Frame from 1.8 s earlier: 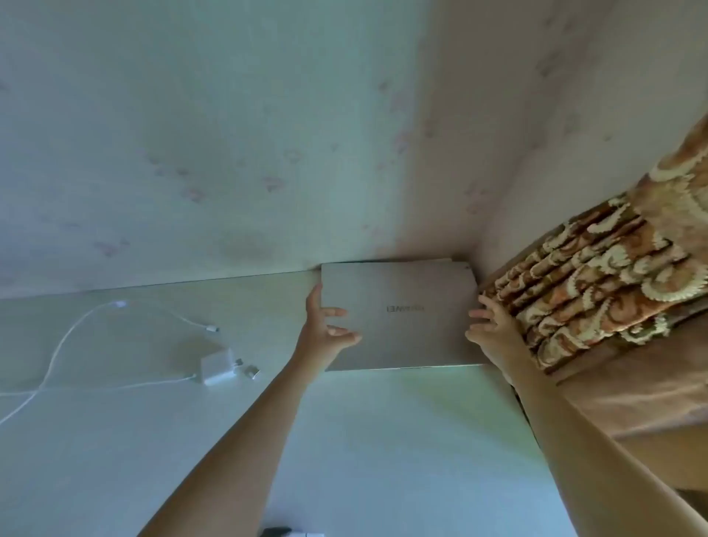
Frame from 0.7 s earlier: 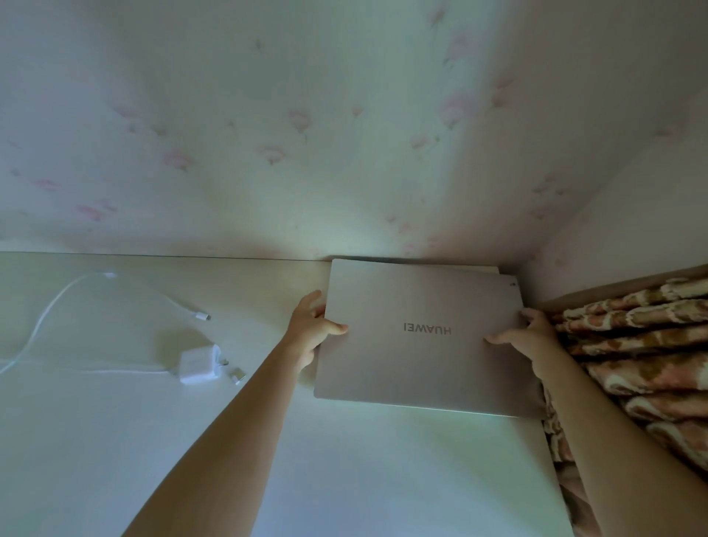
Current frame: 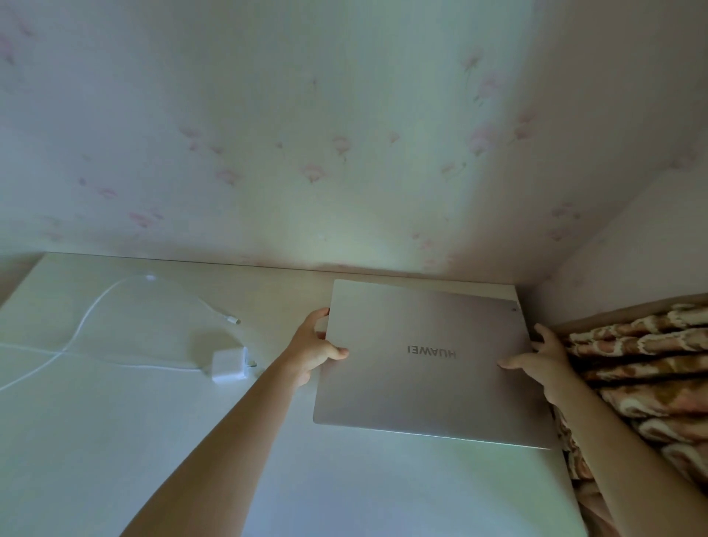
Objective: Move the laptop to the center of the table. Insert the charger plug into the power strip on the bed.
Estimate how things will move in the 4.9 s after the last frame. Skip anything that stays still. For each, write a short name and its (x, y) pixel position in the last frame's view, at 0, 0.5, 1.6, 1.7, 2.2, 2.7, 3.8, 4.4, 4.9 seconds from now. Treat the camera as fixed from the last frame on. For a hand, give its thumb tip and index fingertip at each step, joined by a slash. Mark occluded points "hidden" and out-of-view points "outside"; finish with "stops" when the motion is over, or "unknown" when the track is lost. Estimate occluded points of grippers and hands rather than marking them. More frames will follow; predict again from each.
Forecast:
silver Huawei laptop: (429, 359) (330, 363) (83, 506) (78, 514) (53, 533) (65, 527) (38, 515) stops
left hand: (346, 360)/(335, 315) (224, 374)/(215, 321) outside outside outside outside (186, 383)/(198, 333) (220, 381)/(229, 338) (183, 362)/(199, 350)
right hand: (498, 368)/(535, 328) (407, 375)/(424, 327) (126, 536)/(183, 466) outside/(177, 473) outside/(136, 498) outside/(142, 486) (207, 381)/(250, 365) (213, 363)/(245, 361) (202, 366)/(231, 351)

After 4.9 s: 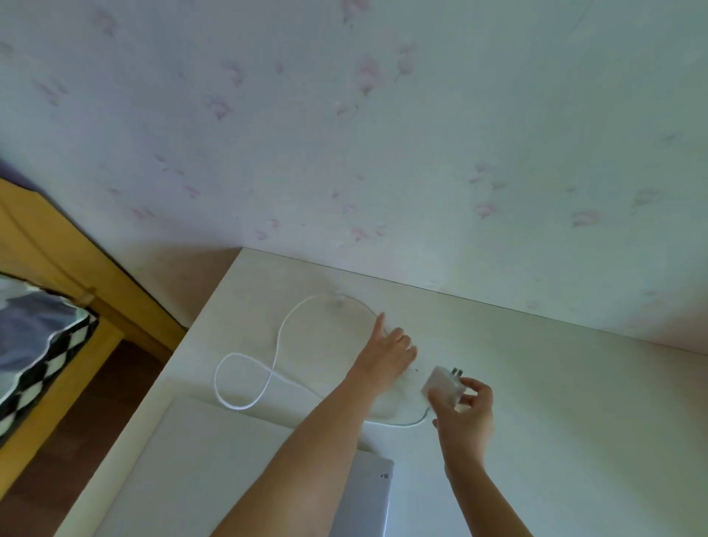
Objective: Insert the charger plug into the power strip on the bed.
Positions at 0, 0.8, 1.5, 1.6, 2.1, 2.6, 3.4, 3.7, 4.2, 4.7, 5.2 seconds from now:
white charger with cable: (442, 387) (134, 368) outside outside outside outside outside outside outside outside outside
left hand: (379, 378)/(394, 369) (84, 384)/(97, 355) outside outside outside outside outside outside outside outside outside/(17, 330)
right hand: (429, 392)/(457, 382) (142, 384)/(120, 340) outside outside outside outside outside outside outside outside (23, 324)/(34, 323)

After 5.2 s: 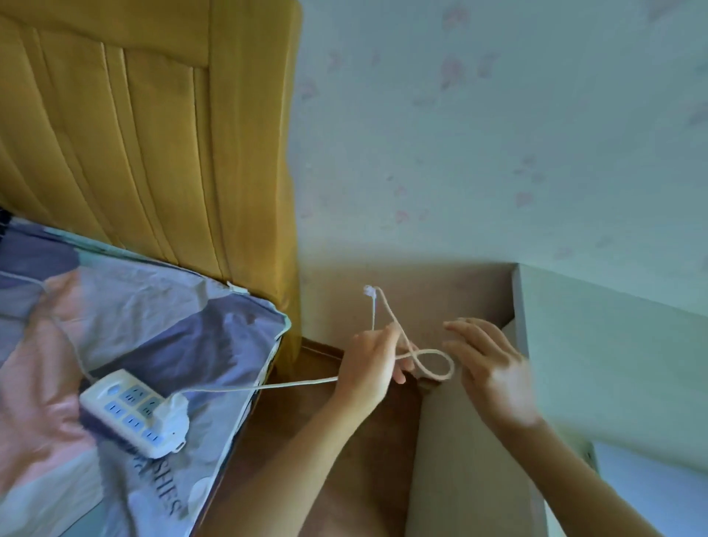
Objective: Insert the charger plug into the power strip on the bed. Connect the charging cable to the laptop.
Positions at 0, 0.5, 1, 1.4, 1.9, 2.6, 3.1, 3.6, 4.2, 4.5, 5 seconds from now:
white charger with cable: (332, 380) (413, 377) (468, 467) (469, 492) (375, 442) (399, 448) (401, 435) (395, 439) (501, 435) stops
left hand: (398, 321)/(417, 351) (489, 332)/(509, 354) (515, 331)/(512, 344) (450, 244)/(473, 265) (567, 437)/(565, 436) (570, 439)/(559, 447) (566, 439)/(562, 449) (570, 443)/(568, 445) outside outside outside
right hand: (465, 346)/(447, 344) (523, 367)/(510, 331) (532, 367)/(515, 363) (509, 405)/(503, 398) (581, 473)/(584, 419) (582, 473)/(585, 422) (581, 471)/(581, 425) (582, 471)/(583, 424) outside outside outside

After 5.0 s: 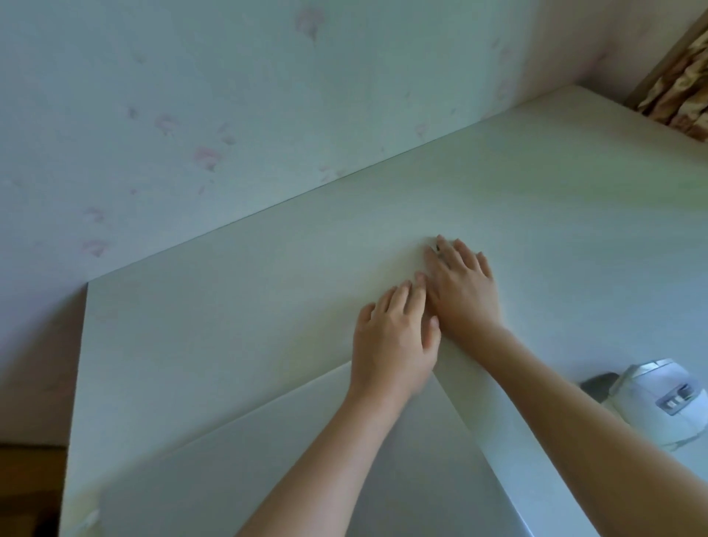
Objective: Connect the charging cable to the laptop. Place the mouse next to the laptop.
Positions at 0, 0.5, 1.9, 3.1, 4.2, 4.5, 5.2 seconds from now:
small USB receiver: (436, 248) (428, 282) (437, 365) (447, 352) (430, 369) hidden hidden
left hand: (429, 317)/(416, 282) (419, 317)/(416, 309) (400, 310)/(388, 348) (386, 279)/(370, 327) (402, 362)/(391, 327) (406, 366)/(391, 323) (401, 368)/(389, 343)
right hand: (423, 275)/(431, 261) (437, 288)/(430, 279) (443, 365)/(441, 366) (451, 353)/(466, 328) (454, 397)/(432, 363) (438, 423)/(424, 367) (462, 425)/(446, 381)

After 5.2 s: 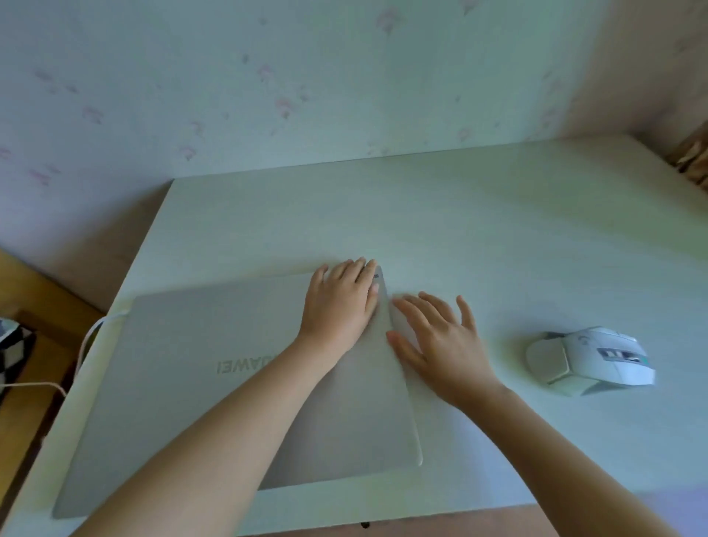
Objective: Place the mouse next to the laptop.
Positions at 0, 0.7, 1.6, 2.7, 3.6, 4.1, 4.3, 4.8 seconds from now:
white and gray wireless mouse: (590, 360) (552, 348) (512, 330) (484, 323) (453, 326) (447, 328) (461, 343) (461, 343)
left hand: (368, 287)/(368, 272) (442, 331)/(430, 313) (438, 328)/(424, 320) (478, 347)/(483, 306) (407, 324)/(384, 290) (398, 337)/(383, 325) (384, 335)/(371, 334) unknown
right hand: (395, 332)/(399, 308) (523, 374)/(520, 319) (474, 348)/(492, 306) (502, 303)/(467, 283) (433, 344)/(443, 313) (434, 349)/(454, 312) (465, 351)/(472, 321) unknown

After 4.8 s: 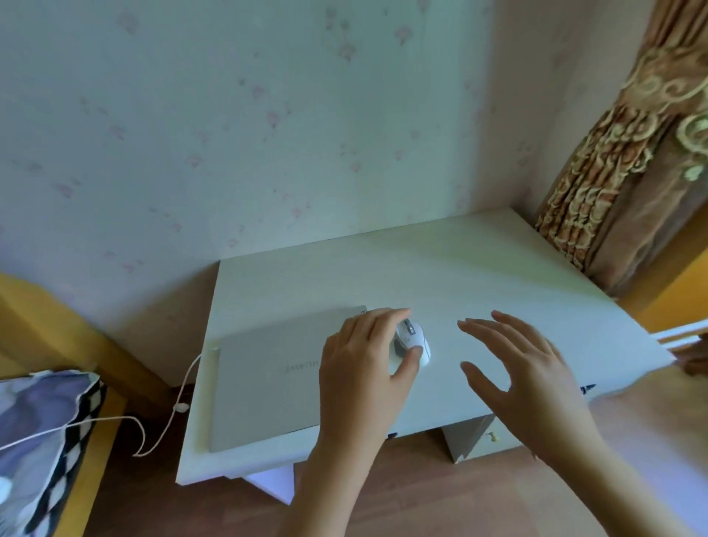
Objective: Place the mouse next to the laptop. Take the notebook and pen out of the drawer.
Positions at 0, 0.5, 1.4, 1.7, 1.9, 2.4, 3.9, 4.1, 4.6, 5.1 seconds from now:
left hand: (413, 349)/(408, 315) (461, 387)/(468, 332) unknown
right hand: (465, 369)/(465, 328) (525, 426)/(554, 373) unknown

